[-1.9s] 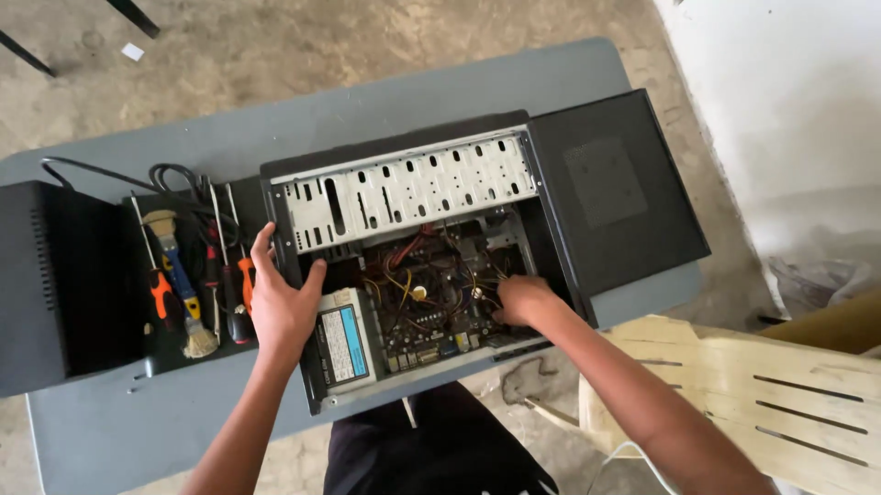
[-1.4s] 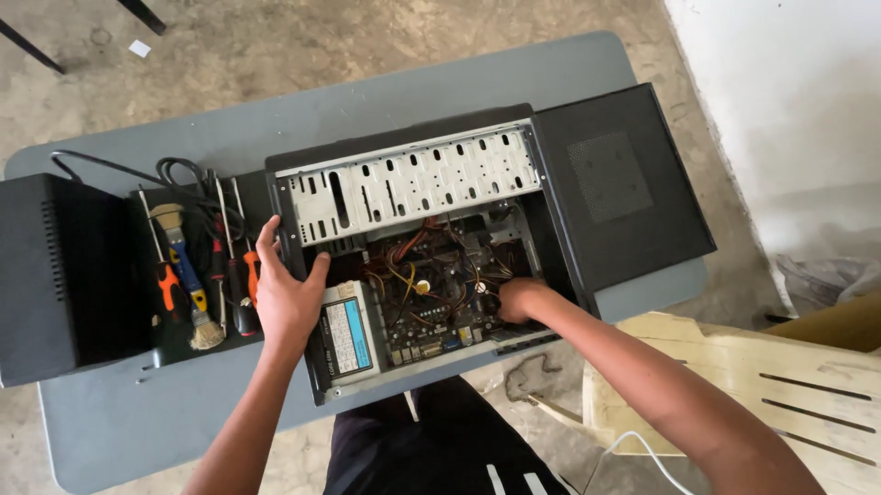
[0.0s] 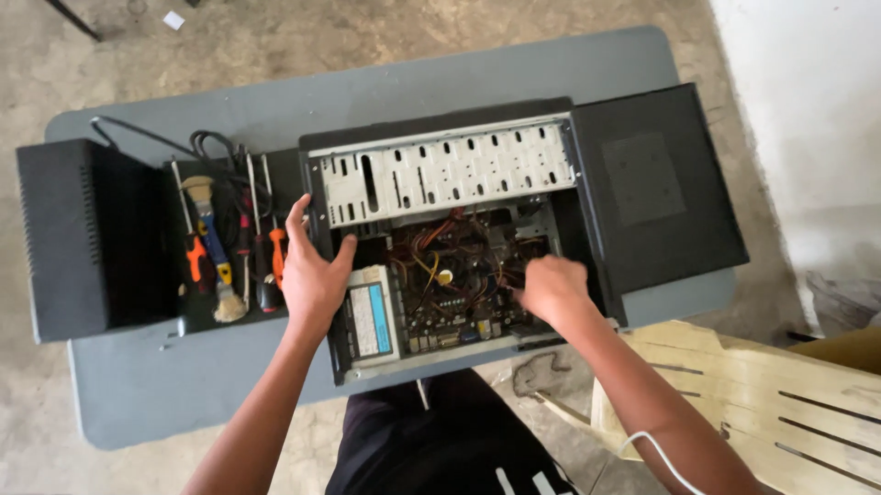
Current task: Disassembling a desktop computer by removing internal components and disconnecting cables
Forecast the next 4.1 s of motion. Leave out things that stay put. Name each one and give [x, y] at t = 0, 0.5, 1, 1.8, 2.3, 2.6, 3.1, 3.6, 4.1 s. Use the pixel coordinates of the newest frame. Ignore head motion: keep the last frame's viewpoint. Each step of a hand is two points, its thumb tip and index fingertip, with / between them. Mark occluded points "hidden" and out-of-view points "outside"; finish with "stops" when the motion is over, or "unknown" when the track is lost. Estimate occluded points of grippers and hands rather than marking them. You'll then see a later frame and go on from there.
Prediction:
right hand: [525, 293]/[539, 288] [420, 308]/[422, 312] [420, 303]/[423, 312] [428, 310]/[422, 314] [428, 309]/[422, 313] [429, 309]/[425, 312] [427, 299]/[439, 308] [445, 256]/[436, 258] [437, 318]/[432, 261]

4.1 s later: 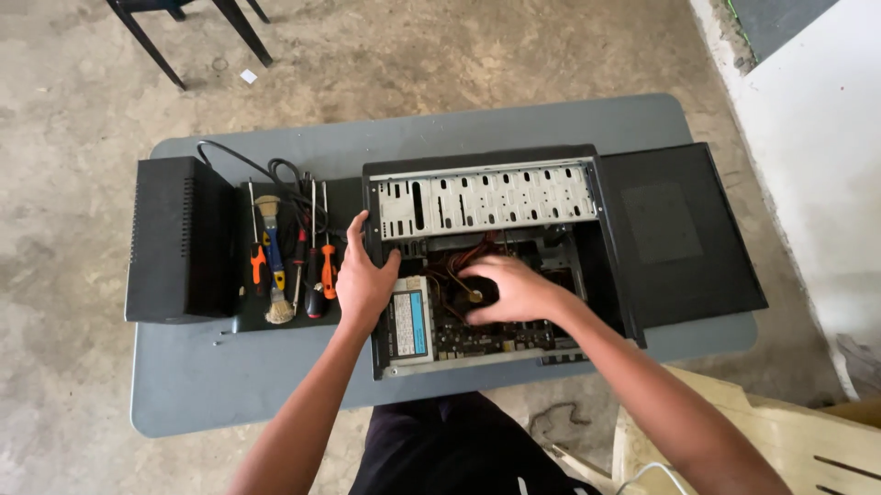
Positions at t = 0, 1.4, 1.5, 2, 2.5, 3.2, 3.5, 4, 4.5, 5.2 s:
right hand: [469, 325]/[466, 277] [464, 273]/[462, 252] [453, 285]/[462, 251] [504, 264]/[508, 253] [497, 254]/[496, 244] [501, 255]/[502, 254] [495, 247]/[496, 246] [487, 257]/[495, 243] stops

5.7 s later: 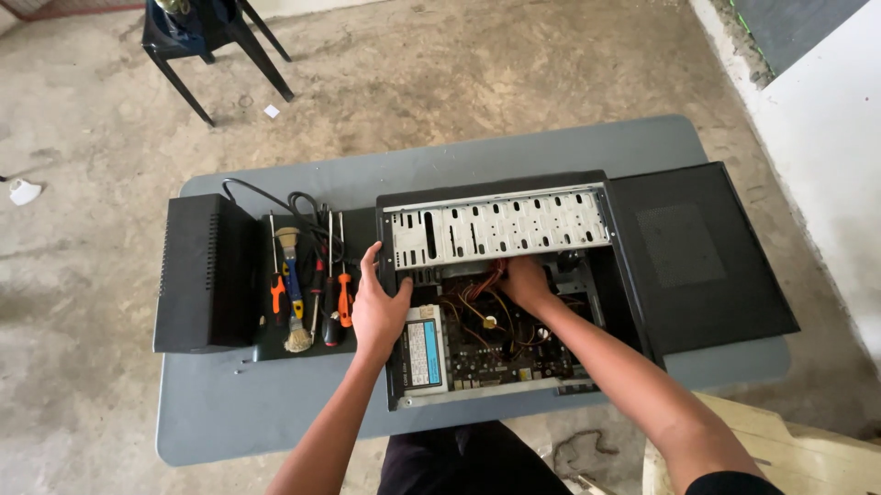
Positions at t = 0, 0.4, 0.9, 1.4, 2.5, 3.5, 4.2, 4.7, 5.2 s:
right hand: [493, 281]/[502, 271] [496, 281]/[506, 275] [505, 281]/[509, 272] [522, 289]/[523, 291] [523, 283]/[524, 286] [503, 266]/[505, 259] [502, 288]/[506, 263] [507, 282]/[509, 265] [507, 282]/[513, 281]

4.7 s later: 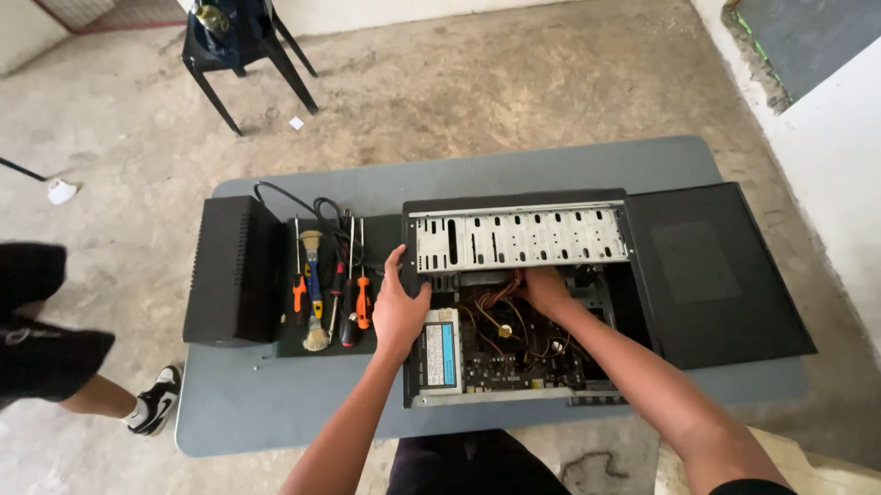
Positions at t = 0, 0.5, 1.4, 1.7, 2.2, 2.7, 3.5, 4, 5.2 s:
left hand: [428, 289]/[403, 248] [427, 287]/[403, 247] [430, 289]/[409, 246] [432, 294]/[411, 250] [431, 289]/[408, 244] [508, 305]/[512, 304] [527, 277]/[517, 273] [521, 283]/[515, 280] [509, 285]/[513, 284]
right hand: [522, 291]/[525, 274] [522, 291]/[529, 290] [521, 294]/[523, 281] [512, 298]/[519, 284] [524, 296]/[526, 286] [534, 293]/[534, 279] [537, 294]/[537, 285] [535, 297]/[535, 291] [542, 302]/[543, 299]

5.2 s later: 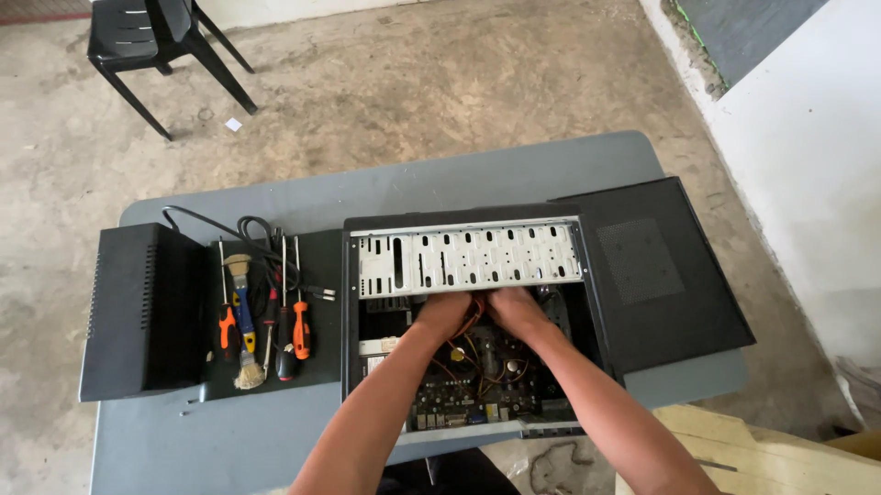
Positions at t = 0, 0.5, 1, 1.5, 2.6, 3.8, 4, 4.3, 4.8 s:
multicolored power cable bundle with black connector: [476, 308] [480, 309] [478, 309] [491, 328] [461, 379] stops
left hand: [458, 303]/[463, 302] [460, 306]/[465, 293] [465, 314]/[458, 307] [488, 326]/[481, 313] [448, 378]/[451, 364] [444, 388]/[445, 371] [446, 384]/[447, 369] [442, 380]/[446, 367] [445, 374]/[445, 360]
right hand: [496, 315]/[497, 311] [490, 308]/[485, 288] [489, 309]/[482, 286] [498, 344]/[503, 321] [462, 389]/[458, 377] [458, 389]/[457, 393] stops

